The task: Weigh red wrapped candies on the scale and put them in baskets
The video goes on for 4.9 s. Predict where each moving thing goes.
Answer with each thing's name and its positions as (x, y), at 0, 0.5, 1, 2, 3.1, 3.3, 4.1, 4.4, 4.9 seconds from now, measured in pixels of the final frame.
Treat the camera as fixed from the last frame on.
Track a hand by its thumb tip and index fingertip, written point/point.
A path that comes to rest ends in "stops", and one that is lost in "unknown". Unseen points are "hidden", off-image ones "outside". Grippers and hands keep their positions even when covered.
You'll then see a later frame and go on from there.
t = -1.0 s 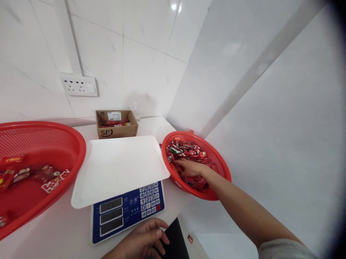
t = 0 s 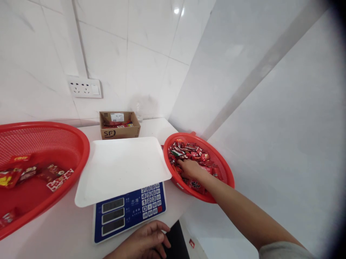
small orange-red candy: hidden (184, 148) (151, 155) (125, 153) stops
large dark red candy packet: hidden (184, 156) (155, 160) (130, 180) stops
maroon candy with white label: hidden hidden (151, 164) (144, 164) stops
red candy packet with gold edge: hidden hidden hidden hidden hidden hidden (168, 152) (137, 166) (138, 166)
right hand: (178, 170)/(178, 165) (182, 153)/(178, 150) (150, 163)/(147, 153) (135, 179)/(131, 174) (169, 170)/(165, 162) unknown

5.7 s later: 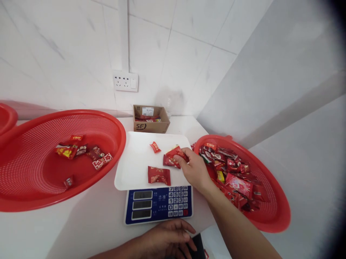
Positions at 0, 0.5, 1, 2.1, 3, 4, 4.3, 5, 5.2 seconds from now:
red candy packet with gold edge: (174, 155) (209, 147) (178, 156) (188, 219) (191, 223) (193, 228) (193, 224) (191, 222) (189, 222)
left hand: (190, 237)/(193, 233) (190, 236)/(193, 234) (191, 238)/(193, 234) (176, 213)/(186, 224) (178, 219)/(188, 234) (179, 221)/(191, 230) (179, 220)/(187, 232) (180, 220)/(188, 231) (181, 220)/(189, 228)
right hand: (175, 155)/(178, 160) (209, 146)/(205, 146) (176, 161)/(174, 153) (186, 234)/(179, 212) (186, 228)/(181, 214) (181, 235)/(176, 220) (186, 239)/(176, 212) (187, 234)/(177, 213) (183, 235)/(174, 215)

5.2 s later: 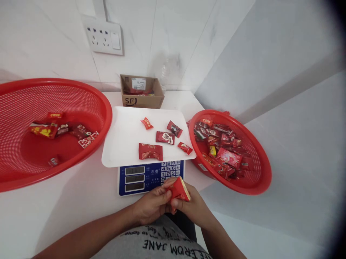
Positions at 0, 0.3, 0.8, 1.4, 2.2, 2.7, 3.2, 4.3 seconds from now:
small orange-red candy: (146, 124) (146, 124) (146, 124) (146, 124) (138, 126) (135, 131) (141, 140) (141, 140)
large dark red candy packet: (151, 152) (151, 152) (151, 152) (151, 152) (148, 153) (143, 151) (155, 152) (162, 149)
red candy packet with gold edge: (178, 192) (179, 192) (178, 190) (155, 139) (146, 135) (143, 141) (151, 134) (158, 138)
small maroon and black candy: (175, 129) (175, 129) (175, 129) (175, 129) (160, 124) (151, 122) (148, 123) (147, 125)
left hand: (171, 191)/(179, 196) (169, 191)/(178, 201) (172, 200)/(180, 199) (173, 195)/(179, 198) (169, 188)/(178, 194) unknown
right hand: (172, 204)/(165, 187) (172, 202)/(164, 188) (173, 198)/(163, 183) (164, 143)/(174, 120) (137, 141)/(138, 123) (134, 161)/(131, 136) (140, 146)/(141, 124) (176, 152)/(172, 145)

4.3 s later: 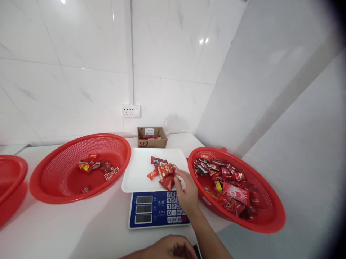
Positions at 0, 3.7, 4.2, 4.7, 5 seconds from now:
large dark red candy packet: (168, 181) (184, 172) stops
red plastic basket with a few candies: (82, 168) hidden (84, 191) stops
red plastic basket: (6, 183) hidden hidden (94, 150) (94, 150)

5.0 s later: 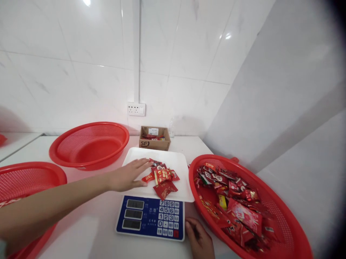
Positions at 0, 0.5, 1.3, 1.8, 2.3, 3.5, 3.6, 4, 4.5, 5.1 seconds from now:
large dark red candy packet: (165, 189) (165, 189) (165, 189) (186, 187) (179, 192) hidden hidden hidden hidden hidden
red candy packet with gold edge: (163, 175) (163, 175) (163, 175) (171, 176) (179, 178) hidden hidden hidden hidden hidden
small red candy: (175, 176) (175, 176) (175, 176) (175, 176) (175, 176) (190, 179) (188, 178) hidden hidden hidden
left hand: (147, 184)/(152, 163) (163, 179)/(164, 163) (146, 156)/(145, 147) (189, 189)/(188, 176) (174, 173)/(177, 171) (190, 188)/(190, 168) (189, 182)/(187, 170) (156, 153)/(155, 155) (151, 140)/(146, 135) outside
right hand: (186, 222)/(182, 221) (186, 222)/(181, 222) (187, 223)/(182, 222) (186, 222)/(182, 222) (187, 223)/(182, 222) (186, 222)/(181, 221) (186, 222)/(181, 221) (187, 223)/(182, 222) (193, 232)/(186, 226) (213, 190)/(211, 178)

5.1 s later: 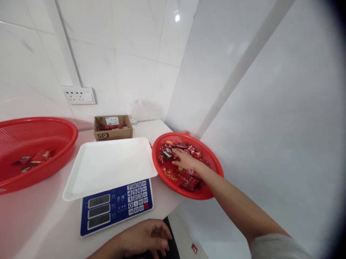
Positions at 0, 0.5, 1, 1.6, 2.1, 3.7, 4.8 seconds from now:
red and white candy packet: hidden hidden (168, 150) (147, 147) (89, 186) (89, 186) hidden
dark red candy with pale picture: hidden hidden hidden (149, 158) (126, 167) (126, 167) hidden
green and white packet: (167, 154) (167, 154) (167, 154) (167, 154) (167, 154) (133, 175) (108, 180)
left hand: (169, 248)/(170, 240) (161, 241)/(169, 230) (161, 242)/(168, 228) (159, 242)/(168, 229) (159, 241)/(168, 228) (134, 173)/(141, 168) (82, 179)/(86, 162)
right hand: (173, 162)/(171, 152) (164, 169)/(162, 160) (165, 153)/(165, 151) (144, 148)/(145, 155) (162, 153)/(161, 147) (136, 159)/(138, 153) (121, 164)/(121, 158)

